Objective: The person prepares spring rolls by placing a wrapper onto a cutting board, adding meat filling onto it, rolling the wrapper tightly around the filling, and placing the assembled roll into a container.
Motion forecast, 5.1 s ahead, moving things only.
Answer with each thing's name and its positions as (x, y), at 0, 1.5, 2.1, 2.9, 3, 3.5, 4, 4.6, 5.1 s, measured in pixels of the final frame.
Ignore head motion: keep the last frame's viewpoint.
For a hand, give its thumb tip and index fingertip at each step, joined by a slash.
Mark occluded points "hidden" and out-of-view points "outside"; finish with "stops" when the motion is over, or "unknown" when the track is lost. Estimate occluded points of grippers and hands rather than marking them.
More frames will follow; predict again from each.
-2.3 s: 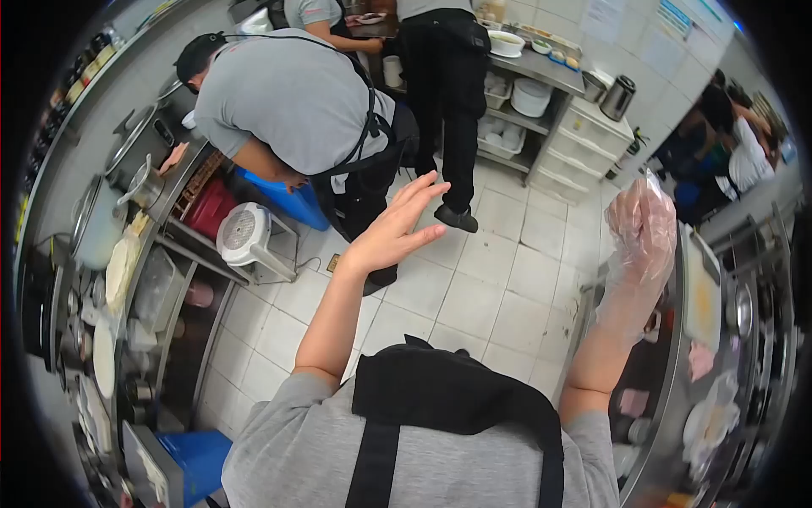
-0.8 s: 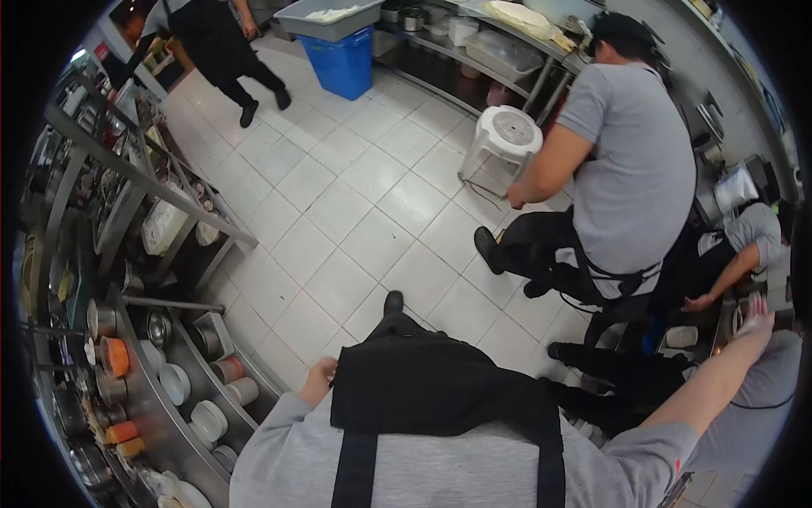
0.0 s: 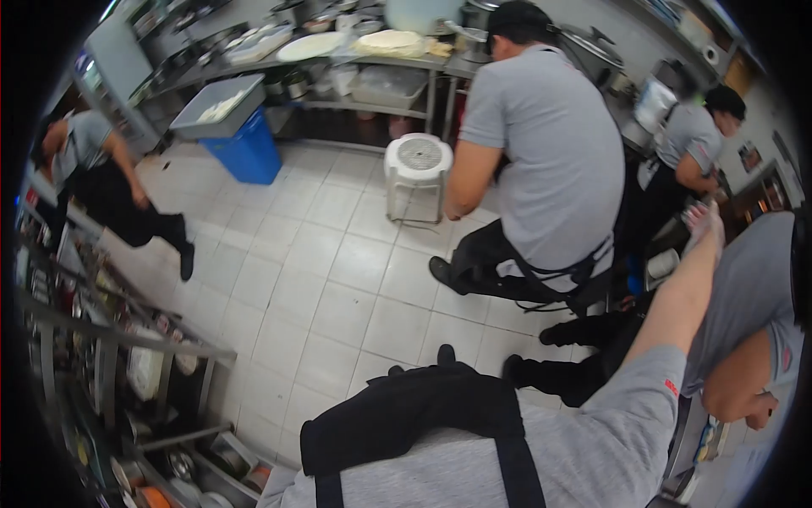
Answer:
left hand: (350, 405)/(344, 401) (395, 340)/(389, 337) (394, 345)/(388, 344) (373, 284)/(370, 280) (361, 233)/(361, 221) (302, 134)/(293, 126) (279, 81)/(277, 80) (286, 42)/(287, 45) (305, 43)/(311, 31)
right hand: (714, 199)/(697, 202) (701, 233)/(708, 227) (694, 230)/(695, 234) (723, 189)/(711, 168) (596, 115)/(568, 100) (280, 95)/(276, 101) (290, 50)/(272, 59) (312, 21)/(307, 24) (329, 14)/(332, 15)

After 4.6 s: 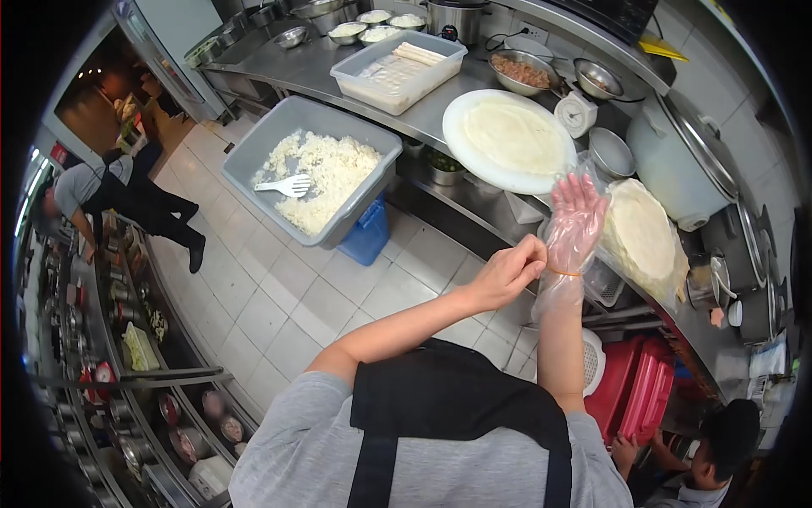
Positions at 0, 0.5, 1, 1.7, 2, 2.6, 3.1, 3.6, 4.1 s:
thin round spring roll wrapper: (513, 137) (513, 137) (513, 137) (509, 135) (529, 120) (515, 141) (514, 126) (556, 115) (516, 138)
left hand: (549, 281)/(538, 265) (553, 224)/(579, 202) (439, 117)/(433, 107) (537, 114)/(554, 107) (541, 97)/(543, 99) (479, 106)/(479, 116) (511, 102)/(519, 78) (525, 60)/(528, 63) (479, 118)/(478, 111)
right hand: (608, 204)/(581, 178) (612, 152)/(605, 141) (576, 144)/(578, 144) (545, 142)/(553, 147) (588, 105)/(576, 107) (569, 146)/(560, 152) (553, 131)/(551, 126) (611, 159)/(597, 146) (554, 161)/(558, 164)

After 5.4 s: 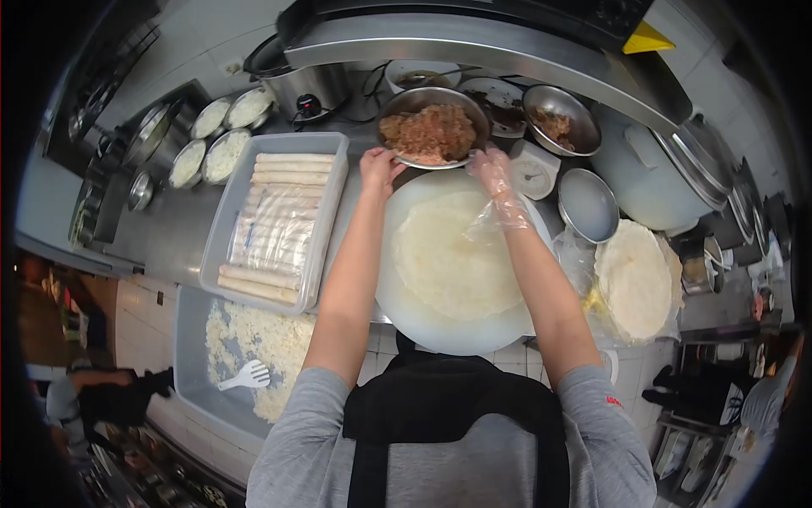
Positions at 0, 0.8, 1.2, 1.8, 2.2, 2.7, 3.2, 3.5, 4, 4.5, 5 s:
large steel bowl of ground meat: (433, 128) (405, 128) stops
small white kitchen scale: (533, 171) (528, 168) (518, 156) stops
small shiny steel bowl: (561, 121) (557, 117) (542, 106) stops
portion of ground meat filling: (552, 124) (550, 122) (534, 109) (542, 116) (542, 116) (537, 106) (541, 111) (544, 114) (534, 109) (538, 101) (541, 108)
left hand: (393, 151)/(385, 147) (503, 181)/(496, 157) (483, 184)/(478, 165) (405, 266)/(404, 246) (403, 262)/(400, 248) (359, 299)/(353, 284) (363, 295)/(359, 281) (365, 299)/(361, 284) (365, 309)/(359, 294) (364, 312)/(359, 297) (510, 126)/(487, 112)
right hand: (473, 153)/(475, 152) (533, 182)/(553, 162) (527, 170)/(542, 147) (589, 247)/(589, 242) (580, 149)/(582, 132) (529, 92)/(533, 89) (543, 95)/(546, 89) (543, 99)/(546, 91) (521, 107)/(528, 97) (543, 92)/(542, 85) (547, 113)/(535, 106)

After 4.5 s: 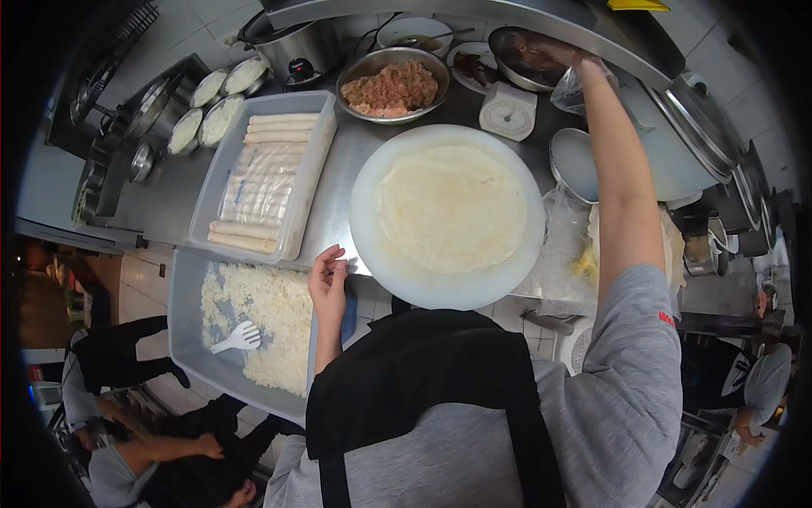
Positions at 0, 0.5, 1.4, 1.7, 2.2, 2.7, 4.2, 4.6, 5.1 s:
small shiny steel bowl: (529, 58) (529, 58) (546, 69) (543, 63) stops
portion of ground meat filling: (527, 57) (529, 63) (540, 87) (596, 150) (458, 214) (451, 217) (441, 213) (428, 212) (432, 209)
left hand: (341, 260)/(338, 246) (487, 72)/(468, 62) (510, 74)/(503, 36) (526, 66)/(518, 49) (423, 253)/(427, 238) (429, 275)/(433, 253) unknown
right hand: (531, 48)/(531, 43) (535, 67)/(523, 62) (543, 72)/(540, 75) (613, 143)/(600, 123) (454, 190)/(452, 179) (441, 226)/(447, 216) (461, 230)/(445, 193) (438, 234)/(421, 209) (437, 224)/(448, 210)

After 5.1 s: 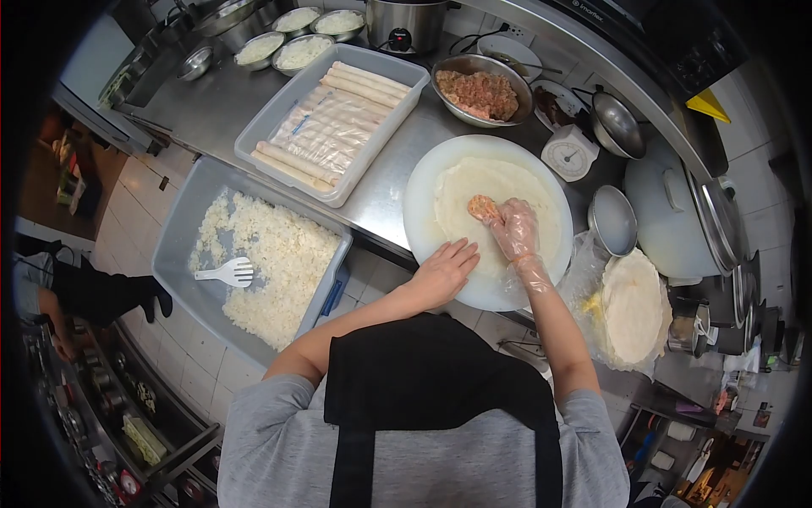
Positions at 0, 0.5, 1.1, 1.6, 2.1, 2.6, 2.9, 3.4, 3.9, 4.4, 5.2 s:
portion of ground meat filling: (486, 210) (482, 206) (477, 205) (478, 207) (477, 203) (470, 200) (471, 205) (467, 199) (483, 208) (476, 205) (476, 205)
left hand: (463, 281)/(477, 257) (464, 281)/(476, 257) (462, 280)/(475, 255) (462, 283)/(477, 257) (463, 282)/(476, 258) (461, 281)/(475, 259) (460, 280)/(475, 256) (462, 281)/(474, 258) (462, 285)/(473, 262) (453, 225)/(455, 159) (455, 227)/(453, 156)
right hand: (486, 225)/(499, 216) (471, 207)/(483, 200) (487, 237)/(477, 200) (484, 218)/(497, 210) (471, 210)/(482, 204) (460, 199)/(465, 187) (470, 220)/(457, 193) (456, 198)/(466, 194) (442, 193)/(451, 185) (474, 211)/(478, 204) (480, 221)/(492, 201)

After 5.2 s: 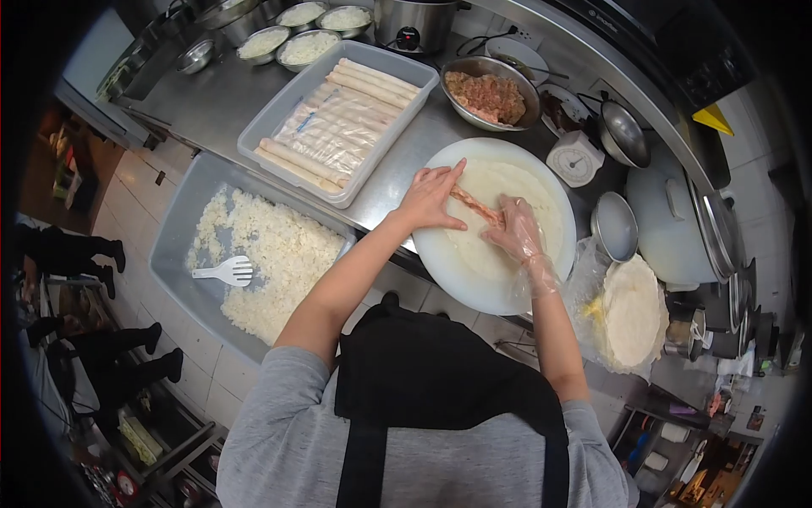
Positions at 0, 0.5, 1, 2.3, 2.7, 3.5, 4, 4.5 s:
right hand: (488, 225)/(499, 206) (481, 218)/(489, 208) (499, 225)/(507, 214) (499, 231)/(507, 219) (504, 226)/(509, 220) (514, 228)/(517, 219) (509, 244)/(520, 227) (514, 244)/(524, 227)

